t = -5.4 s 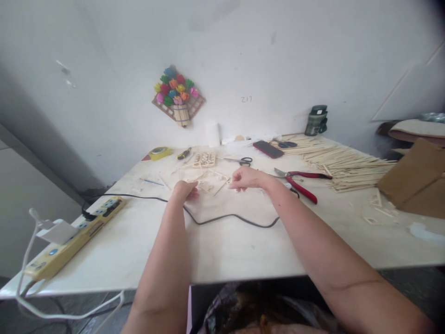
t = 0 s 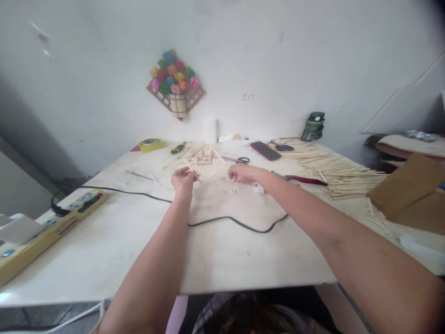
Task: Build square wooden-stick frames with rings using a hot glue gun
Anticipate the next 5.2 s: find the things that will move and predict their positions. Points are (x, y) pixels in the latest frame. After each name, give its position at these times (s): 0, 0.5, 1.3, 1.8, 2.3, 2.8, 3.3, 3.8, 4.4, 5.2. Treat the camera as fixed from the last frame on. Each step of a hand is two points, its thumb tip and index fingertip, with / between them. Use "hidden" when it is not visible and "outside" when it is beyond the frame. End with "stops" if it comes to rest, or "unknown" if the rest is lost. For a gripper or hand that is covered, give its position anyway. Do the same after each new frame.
square wooden-stick frame with rings: (204, 162) (204, 162) (212, 165) (210, 164) (208, 164) (217, 172) (222, 179) (227, 188) stops
small wooden ring pieces: (233, 178) (242, 168) (258, 163) stops
small wooden ring: (234, 191) (234, 191) (234, 191) (234, 191) (234, 188) (258, 158) (260, 159) hidden hidden hidden
left hand: (196, 171)/(190, 168) (196, 171)/(189, 168) (205, 171)/(198, 169) (203, 171)/(195, 169) (202, 171)/(195, 169) (209, 175)/(202, 172) (210, 181)/(205, 177) (214, 188)/(210, 184) (209, 185)/(207, 183) (222, 195)/(219, 184)
right hand: (238, 179)/(231, 179) (247, 169)/(240, 169) (259, 161)/(254, 160) (242, 171)/(241, 170) (239, 188)/(237, 188) (260, 160)/(258, 159) (260, 156)/(259, 157) (260, 153)/(262, 164) (246, 170)/(249, 176) (243, 195)/(235, 179)

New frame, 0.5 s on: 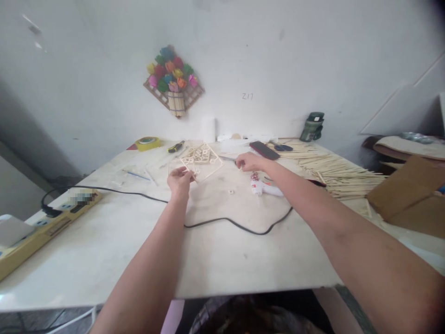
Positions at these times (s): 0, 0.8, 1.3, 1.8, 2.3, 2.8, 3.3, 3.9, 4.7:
square wooden-stick frame with rings: (202, 162) (209, 166) (207, 164) (206, 165) (215, 172) (219, 180) (224, 188) stops
small wooden ring pieces: (240, 168) (257, 163) stops
small wooden ring: (232, 192) (232, 192) (232, 192) (231, 189) (256, 158) (258, 159) hidden hidden hidden
left hand: (193, 171)/(186, 168) (202, 172)/(195, 169) (200, 171)/(192, 169) (199, 171)/(192, 169) (206, 175)/(199, 172) (208, 182)/(203, 177) (211, 189)/(207, 184) (206, 186)/(205, 183) (219, 195)/(217, 184)
right hand: (245, 169)/(238, 169) (257, 161)/(253, 160) (240, 172)/(238, 171) (237, 188)/(234, 189) (258, 160)/(256, 159) (258, 156)/(257, 157) (259, 153)/(260, 164) (244, 171)/(247, 177) (240, 196)/(232, 179)

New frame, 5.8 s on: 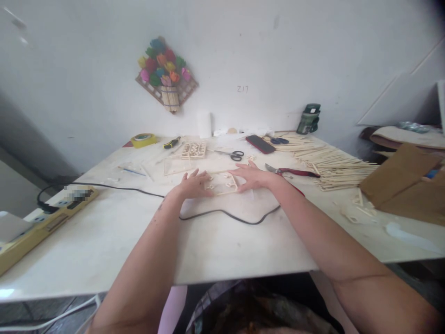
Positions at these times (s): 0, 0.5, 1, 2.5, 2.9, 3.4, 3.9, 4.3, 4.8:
left hand: (215, 195)/(211, 178) (214, 195)/(211, 178) (214, 195)/(207, 170) stops
right hand: (237, 193)/(226, 174) (237, 193)/(228, 172) (237, 193)/(227, 171) (237, 192)/(226, 169) (236, 192)/(226, 170) (236, 191)/(226, 169) (235, 191)/(227, 169) (233, 183)/(223, 167) (231, 185)/(224, 168)

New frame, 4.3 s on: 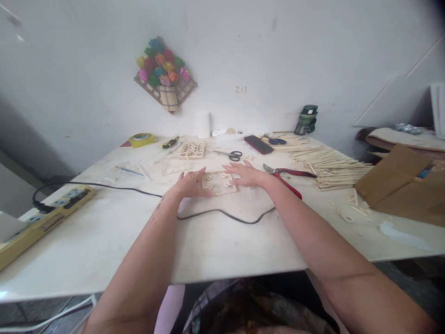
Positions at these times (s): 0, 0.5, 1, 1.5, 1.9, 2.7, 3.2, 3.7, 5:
left hand: (209, 193)/(205, 168) (209, 193)/(205, 169) (210, 193)/(208, 172) (212, 186)/(211, 178) (213, 187)/(211, 179) (214, 187)/(210, 179) (212, 187)/(210, 179) (212, 187)/(210, 179) (206, 182)/(207, 174)
right hand: (230, 183)/(221, 167) (229, 185)/(222, 168) (229, 185)/(221, 170) (230, 183)/(220, 175) (229, 184)/(221, 176) (227, 185)/(222, 174) (226, 185)/(222, 177) (225, 184)/(223, 180) (245, 155)/(248, 163)

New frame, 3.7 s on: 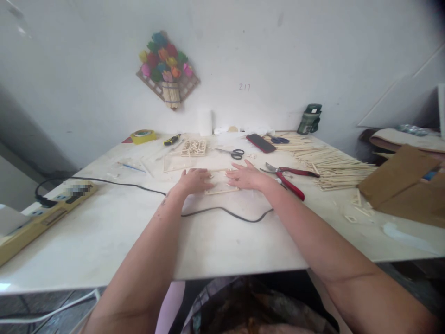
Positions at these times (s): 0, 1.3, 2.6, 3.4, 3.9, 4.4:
short wooden stick: hidden hidden hidden (307, 156) (241, 161) (226, 169)
left hand: (214, 185)/(212, 177) (209, 179)/(209, 172) (223, 170)/(222, 171) (221, 168)/(220, 170) (230, 162)/(227, 165) (226, 170)/(221, 172)
right hand: (228, 182)/(225, 177) (249, 154)/(251, 161) unknown

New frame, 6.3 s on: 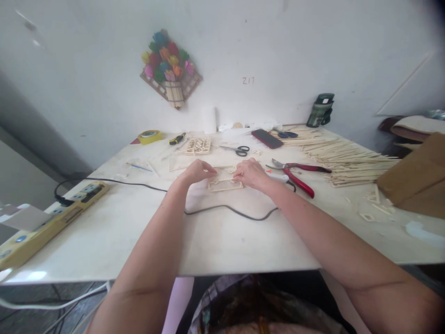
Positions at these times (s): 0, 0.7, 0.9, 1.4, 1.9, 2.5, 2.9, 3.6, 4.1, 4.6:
short wooden stick: (225, 176) (225, 176) (225, 176) (225, 178) (227, 178) (228, 178) (228, 178) (230, 169) (223, 163) (223, 163)
red-handled pruning shears: (294, 172) (294, 172) (294, 172) (294, 172) (294, 172) (294, 172) (294, 172) (294, 172) (293, 172) (295, 144)
left hand: (215, 175)/(215, 174) (215, 174)/(215, 174) (215, 174)/(215, 174) (216, 176)/(216, 175) (225, 181)/(225, 179) (226, 180)/(227, 178) (226, 180)/(227, 181) (229, 171)/(228, 174) (224, 164)/(223, 168) (224, 162)/(222, 167)
right hand: (235, 178)/(235, 180) (235, 177)/(237, 181) (235, 177)/(237, 181) (235, 177)/(235, 181) (235, 177)/(235, 181) (236, 177)/(235, 181) (236, 177)/(235, 181) (277, 166)/(281, 167) (294, 179)/(294, 179) (295, 154)/(302, 146)

